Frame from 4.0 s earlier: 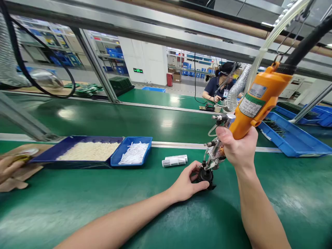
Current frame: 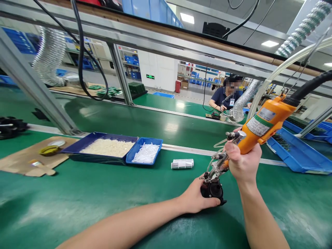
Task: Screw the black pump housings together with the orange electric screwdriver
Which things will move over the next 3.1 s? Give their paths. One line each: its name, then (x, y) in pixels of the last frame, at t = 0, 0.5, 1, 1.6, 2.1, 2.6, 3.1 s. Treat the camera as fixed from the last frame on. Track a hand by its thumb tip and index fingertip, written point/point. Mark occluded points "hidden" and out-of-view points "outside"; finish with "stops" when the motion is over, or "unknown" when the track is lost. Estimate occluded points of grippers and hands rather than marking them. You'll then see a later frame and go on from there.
orange electric screwdriver: (257, 130) (310, 137) (294, 135) (289, 133) (263, 133) (266, 133) (277, 133)
black pump housing: (213, 191) (207, 181) (207, 180) (207, 179) (207, 180) (200, 178) (206, 182)
left hand: (221, 204)/(218, 189) (210, 191)/(207, 167) (211, 188)/(210, 165) (213, 188)/(211, 168) (215, 190)/(213, 169) (204, 180)/(202, 160) (203, 190)/(206, 167)
right hand: (223, 142)/(234, 135) (264, 136)/(272, 132) (254, 145)/(261, 130) (251, 144)/(255, 130) (229, 145)/(240, 138) (243, 140)/(249, 131) (266, 134)/(259, 135)

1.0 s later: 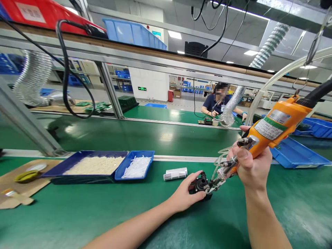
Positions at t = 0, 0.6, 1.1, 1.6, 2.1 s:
orange electric screwdriver: (265, 134) (260, 133) (239, 135) (245, 134) (257, 133)
black pump housing: (201, 187) (201, 186) (200, 187) (193, 186) (200, 190)
left hand: (205, 195)/(204, 172) (206, 195)/(205, 174) (208, 196)/(206, 175) (198, 188)/(196, 167) (198, 198)/(199, 174)
right hand: (233, 147)/(240, 132) (230, 146)/(235, 133) (210, 150)/(222, 142) (224, 144)/(232, 134) (246, 135)/(243, 137)

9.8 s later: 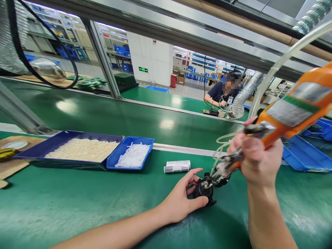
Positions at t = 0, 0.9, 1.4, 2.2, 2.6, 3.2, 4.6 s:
orange electric screwdriver: (280, 119) outside (317, 136) (270, 134) outside (314, 128) (271, 131)
black pump housing: (204, 192) (205, 189) (205, 190) (206, 194) (208, 198) stops
left hand: (208, 201)/(203, 172) (209, 203)/(203, 171) (211, 204)/(208, 172) (215, 207)/(211, 173) (212, 214)/(205, 171) (214, 222)/(215, 186) (215, 222)/(212, 182)
right hand: (242, 136)/(244, 127) outside/(321, 135) unknown

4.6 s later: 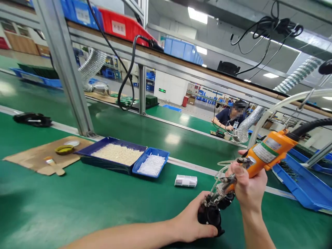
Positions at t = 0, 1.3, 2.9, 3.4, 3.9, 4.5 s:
orange electric screwdriver: (262, 156) (278, 158) (296, 159) (291, 158) (289, 160) (289, 160)
black pump housing: (210, 217) (204, 202) (207, 206) (208, 210) (215, 210) (215, 210)
left hand: (218, 239)/(217, 200) (210, 220)/(208, 191) (204, 214)/(203, 187) (202, 224)/(209, 199) (183, 189)/(192, 173) (193, 185)/(189, 170)
right hand: (233, 163)/(242, 155) (251, 166)/(253, 157) (311, 165)/(283, 163) (301, 164)/(283, 160) (319, 175)/(320, 177) (192, 185)/(193, 175)

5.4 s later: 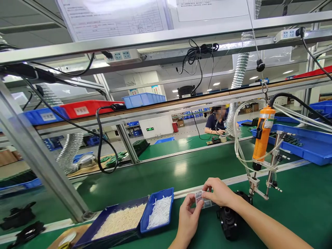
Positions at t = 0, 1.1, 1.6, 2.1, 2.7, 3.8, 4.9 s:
black pump housing: (229, 223) (229, 223) (229, 223) (232, 223) (221, 224) (218, 218) (225, 224)
small white label sticker: hidden hidden (198, 196) (222, 197) (228, 199) (223, 230) hidden
left hand: (203, 200)/(201, 200) (202, 200)/(201, 196) (204, 201)/(200, 196) (207, 214)/(204, 194) (226, 233)/(222, 207) (226, 231)/(217, 206) (204, 204)/(196, 189)
right hand: (204, 195)/(203, 194) (204, 195)/(203, 196) (203, 196)/(201, 197) (228, 230)/(220, 199) (230, 210)/(229, 209) (223, 217)/(233, 232) (228, 236)/(229, 229)

